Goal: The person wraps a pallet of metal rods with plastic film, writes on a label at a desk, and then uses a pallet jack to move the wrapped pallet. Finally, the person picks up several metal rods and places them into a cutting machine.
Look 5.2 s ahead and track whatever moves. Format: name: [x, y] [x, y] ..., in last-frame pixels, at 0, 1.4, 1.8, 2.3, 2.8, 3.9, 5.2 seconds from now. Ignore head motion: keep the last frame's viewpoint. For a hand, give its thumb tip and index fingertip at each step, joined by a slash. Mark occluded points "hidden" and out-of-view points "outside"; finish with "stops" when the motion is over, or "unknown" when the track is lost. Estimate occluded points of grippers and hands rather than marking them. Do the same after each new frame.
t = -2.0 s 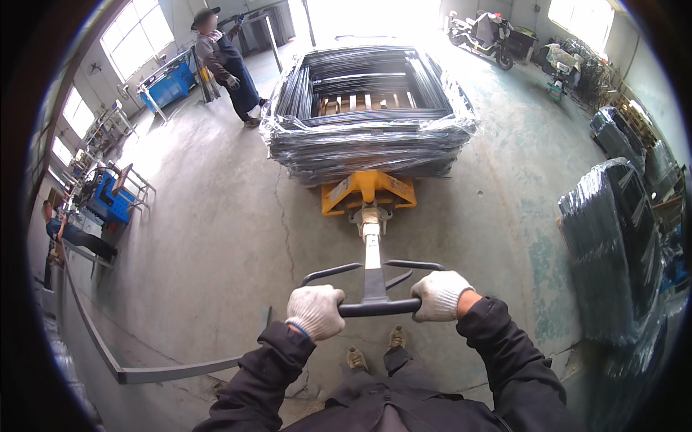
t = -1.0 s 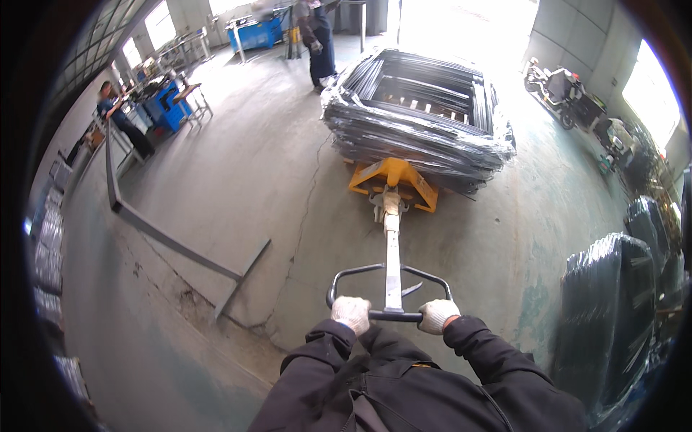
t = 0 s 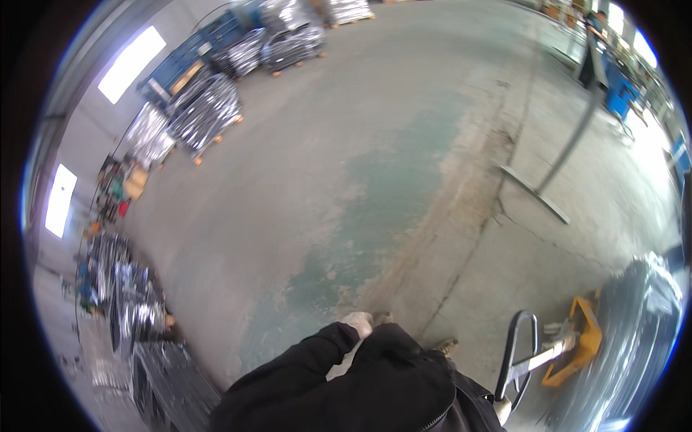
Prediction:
yellow pallet jack: [573, 342] [410, 303] [345, 282] [287, 242] [270, 209] [250, 138] [318, 54]
plastic-wrapped pallet of black metal rods: [625, 346] [468, 318] [366, 298] [282, 244] [266, 194] [247, 101] [357, 3]
left hand: [369, 327]/[372, 326] [225, 284]/[228, 284] [215, 263]/[218, 263] [198, 232]/[201, 231] [195, 206]/[198, 206] [191, 163]/[195, 165] [264, 76]/[267, 78]
right hand: [492, 396]/[496, 399] [368, 344]/[367, 346] [311, 312]/[315, 318] [256, 270]/[260, 279] [234, 242]/[239, 251] [219, 170]/[221, 177] [280, 74]/[281, 84]

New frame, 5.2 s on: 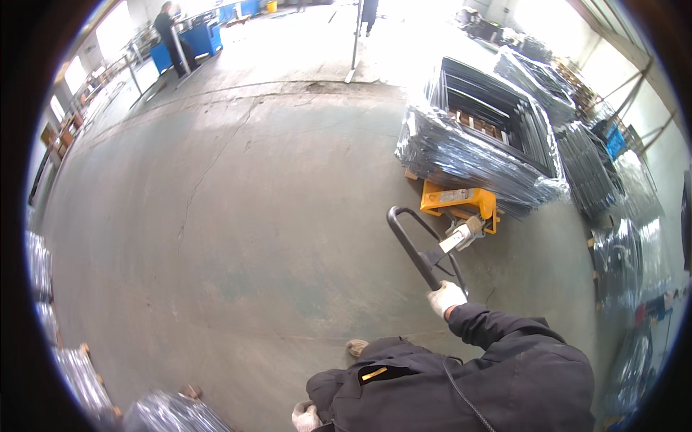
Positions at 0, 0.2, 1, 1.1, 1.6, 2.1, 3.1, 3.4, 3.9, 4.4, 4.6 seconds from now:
yellow pallet jack: [463, 207] [456, 196] [475, 167] [483, 165] [519, 143] [576, 77] [561, 76] [565, 82] [573, 83] [565, 78] [555, 78]
plastic-wrapped pallet of black metal rods: [481, 135] [477, 125] [491, 103] [501, 103] [543, 99] [588, 57] [567, 70] [570, 73] [579, 75] [574, 70] [569, 71]
left hand: [314, 406]/[312, 402] [290, 383]/[289, 380] [279, 302]/[279, 297] [275, 285]/[275, 280] [376, 64]/[375, 62] [501, 3]/[479, 13] [521, 36]/[516, 27] [518, 34]/[512, 28] [528, 35]/[522, 26] [510, 30]/[504, 26] [503, 50]/[504, 43]
right hand: [431, 294]/[439, 290] [418, 282]/[426, 281] [361, 214]/[375, 220] [361, 208]/[372, 214] [428, 169]/[433, 164] [584, 111]/[592, 98] [596, 99]/[603, 90] [593, 92]/[600, 86] [591, 87]/[597, 86] [580, 93]/[588, 90] [575, 95]/[582, 91]

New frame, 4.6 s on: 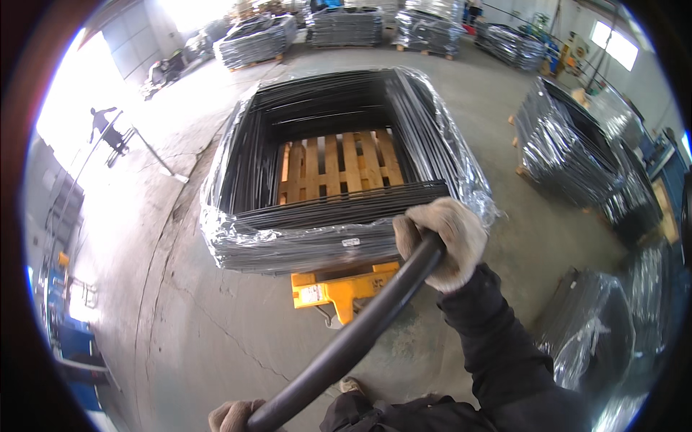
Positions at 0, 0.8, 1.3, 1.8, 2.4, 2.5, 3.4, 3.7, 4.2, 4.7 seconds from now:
yellow pallet jack: [344, 294] [276, 288] [253, 260] [219, 211] [212, 143] [213, 130] [262, 60] [284, 44] [323, 24] [359, 16]
plastic-wrapped pallet of black metal rods: [344, 167] [285, 222] [261, 212] [227, 175] [227, 109] [228, 97] [286, 36] [305, 24] [345, 8] [384, 3]
left hand: [262, 405]/[247, 399] [215, 317]/[208, 317] [204, 270]/[201, 268] [186, 214]/[184, 212] [186, 137]/[185, 137] [190, 124]/[189, 124] [248, 47]/[247, 46] [274, 32]/[274, 31] [318, 14]/[318, 12] [348, 4]/[349, 3]
right hand: [400, 225]/[413, 220] [264, 251]/[266, 252] [243, 226]/[246, 229] [221, 184]/[221, 186] [220, 124]/[218, 125] [223, 111]/[221, 112] [276, 48]/[275, 43] [302, 35]/[302, 31] [347, 16]/[347, 15] [377, 10]/[378, 7]

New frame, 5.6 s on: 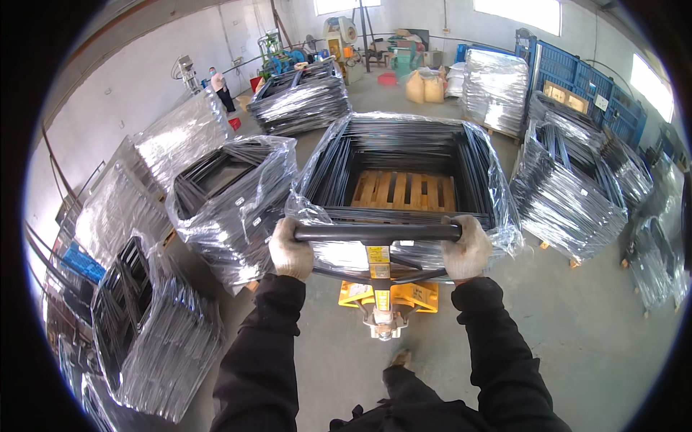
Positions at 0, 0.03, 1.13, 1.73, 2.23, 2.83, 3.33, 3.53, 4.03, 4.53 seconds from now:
yellow pallet jack: [387, 297] [388, 284] [388, 138] [399, 114] [395, 101] [399, 95] stops
plastic-wrapped pallet of black metal rods: [403, 189] [399, 182] [391, 94] [401, 81] [396, 73] [401, 71] [396, 74] [394, 74] [393, 74] [402, 112]
left hand: [300, 233]/[302, 230] [301, 228]/[302, 224] [353, 116]/[354, 114] [352, 104]/[353, 101] [357, 101]/[359, 98] [367, 115]/[369, 113] stops
right hand: [446, 227]/[453, 225] [444, 219]/[450, 217] [423, 108]/[427, 109] [414, 100]/[416, 94] [413, 97]/[415, 93] [414, 114]/[419, 114] [416, 112]/[403, 116] [417, 111]/[406, 118] [416, 106]/[407, 113] [413, 105]/[405, 112]

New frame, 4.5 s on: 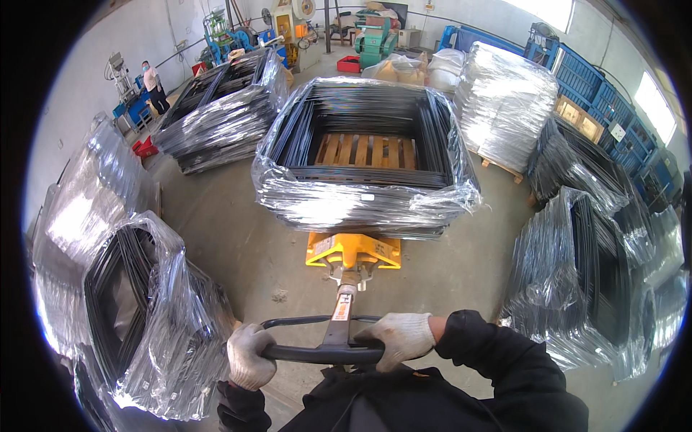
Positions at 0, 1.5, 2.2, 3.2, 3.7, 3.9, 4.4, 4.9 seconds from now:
yellow pallet jack: [353, 254] [432, 396] outside outside outside outside hidden hidden
left hand: [268, 350]/[271, 347] outside outside unknown
right hand: [382, 368]/[359, 343] outside outside outside unknown

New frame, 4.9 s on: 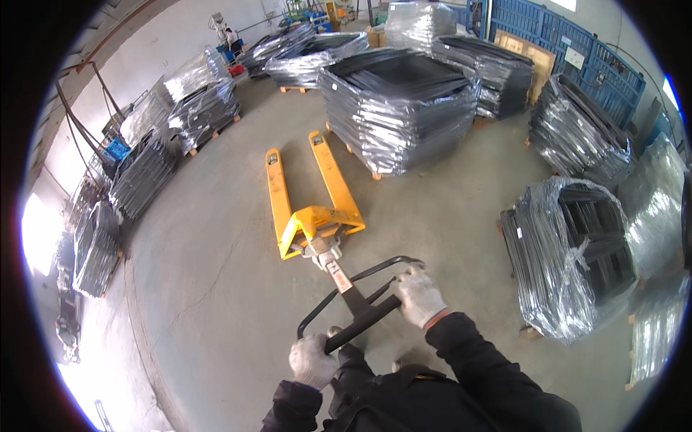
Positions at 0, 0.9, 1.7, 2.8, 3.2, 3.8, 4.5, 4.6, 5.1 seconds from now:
yellow pallet jack: [316, 221] outside hidden hidden hidden hidden hidden hidden hidden
left hand: [327, 354]/[329, 344] outside unknown
right hand: [401, 296]/[397, 292] [532, 431]/[532, 429] unknown

